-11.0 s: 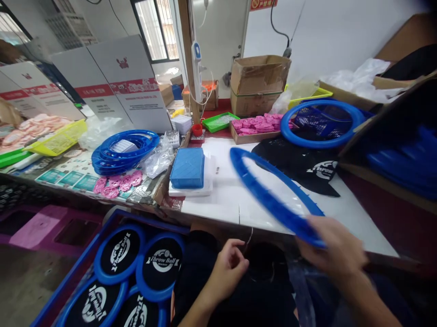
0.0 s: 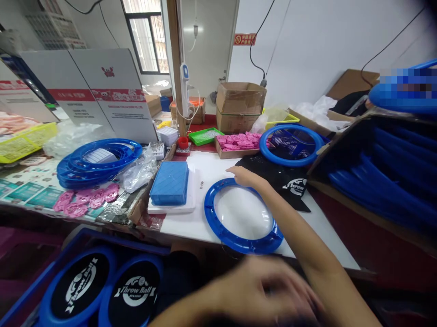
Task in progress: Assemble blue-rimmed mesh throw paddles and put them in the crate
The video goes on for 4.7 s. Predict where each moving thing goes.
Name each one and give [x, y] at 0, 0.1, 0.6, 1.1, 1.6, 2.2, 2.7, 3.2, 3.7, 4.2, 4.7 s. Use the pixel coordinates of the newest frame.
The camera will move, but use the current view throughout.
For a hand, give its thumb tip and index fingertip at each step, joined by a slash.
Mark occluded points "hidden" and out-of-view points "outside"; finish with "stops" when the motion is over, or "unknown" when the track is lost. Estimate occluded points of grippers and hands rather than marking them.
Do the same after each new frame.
blue plastic paddle ring: [244, 215] [243, 215] [245, 223] [221, 199] [242, 216] [245, 214] [242, 205] [239, 201] [242, 204] [241, 207] [240, 211]
thin silver wire: hidden hidden hidden [220, 217] [236, 245] [287, 240] [288, 225] [262, 225] [241, 226] [244, 234] [262, 246]
left hand: [285, 275]/[287, 267] [241, 207]/[245, 204] [216, 197]/[218, 183] [208, 211]/[203, 213] [217, 246]/[215, 231] [229, 237]/[232, 240] [234, 225]/[234, 230] [234, 223]/[234, 228] [235, 227]/[237, 230] [237, 232]/[240, 233] [235, 237]/[240, 240]
right hand: [236, 175]/[226, 172] [232, 177]/[224, 177] [233, 186]/[229, 188] [236, 228]/[225, 216] [269, 272]/[258, 255] [342, 250]/[343, 251] unknown

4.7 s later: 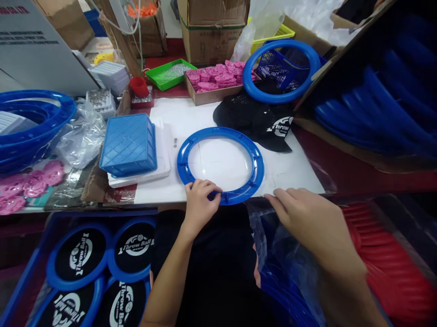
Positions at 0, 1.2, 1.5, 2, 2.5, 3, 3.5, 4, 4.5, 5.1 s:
thin silver wire: [244, 195] [225, 194] [224, 194] [225, 194] [228, 196] [231, 193] stops
left hand: [217, 192]/[222, 195] [219, 193]/[222, 196] [219, 193]/[222, 195] [219, 193]/[222, 195] [223, 193]/[226, 196] [226, 191]/[227, 194] [229, 191]/[230, 193] stops
right hand: [274, 200]/[279, 208] [228, 195]/[230, 202] [226, 196]/[230, 205] [228, 195]/[230, 204] [232, 196]/[236, 206] [234, 193]/[237, 201] [239, 191]/[238, 198] [238, 192]/[238, 199] [236, 191]/[240, 196] [237, 191]/[242, 202]

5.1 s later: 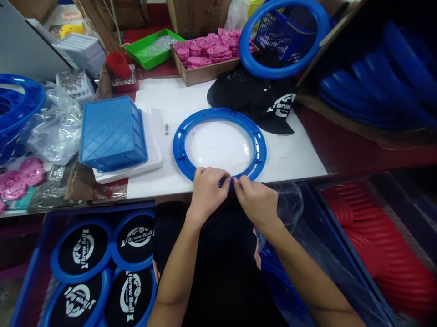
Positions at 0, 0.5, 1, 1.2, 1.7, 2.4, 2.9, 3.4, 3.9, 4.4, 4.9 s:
blue plastic paddle ring: [219, 149] [218, 148] [220, 153] [219, 153] [222, 153] [220, 154] [221, 155] [219, 157] [220, 157] [218, 160] [218, 160]
thin silver wire: [233, 178] [232, 177] [234, 182] [234, 180] [236, 179] [241, 179] [241, 181] [239, 182] [243, 180] [238, 185] [240, 183]
left hand: [229, 177]/[230, 181] [227, 178]/[230, 180] [222, 183]/[226, 186] [227, 183]/[228, 185] [231, 182]/[235, 184] [230, 183]/[232, 185] [233, 184]/[233, 187] [230, 186]/[229, 190] [238, 187]/[235, 188] [226, 190]/[226, 195] [236, 191]/[233, 192]
right hand: [237, 178]/[242, 190] [238, 179]/[251, 186] [243, 178]/[244, 180] [243, 180]/[241, 171] [240, 183]/[239, 183] [248, 176]/[253, 179] [242, 184]/[244, 182] [248, 180]/[252, 184] [249, 182]/[243, 180] [246, 185]/[247, 186] [248, 184]/[243, 179]

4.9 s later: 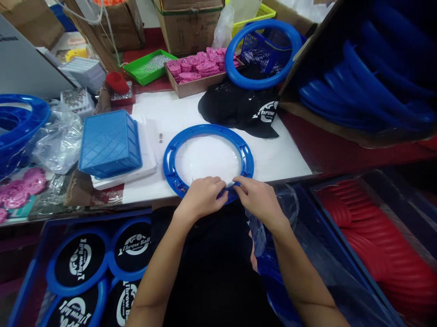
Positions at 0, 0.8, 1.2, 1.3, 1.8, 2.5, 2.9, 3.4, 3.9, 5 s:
thin silver wire: [229, 185] [232, 186] [233, 188] [233, 187] [233, 187] [232, 187] [233, 187] [239, 187] [239, 187] [242, 186]
left hand: [225, 193]/[223, 194] [222, 193]/[222, 198] [223, 193]/[222, 198] [223, 193]/[222, 198] [223, 193]/[222, 198] [224, 194]/[222, 198] [224, 194]/[222, 198] [232, 190]/[230, 192] [231, 195]/[229, 198] [236, 193]/[233, 196]
right hand: [237, 186]/[232, 182] [239, 183]/[245, 188] [240, 185]/[244, 194] [239, 185]/[245, 194] [239, 186]/[246, 195] [240, 186]/[244, 192] [239, 186]/[245, 192] [240, 186]/[247, 194] [246, 184]/[245, 188] [249, 184]/[246, 186]

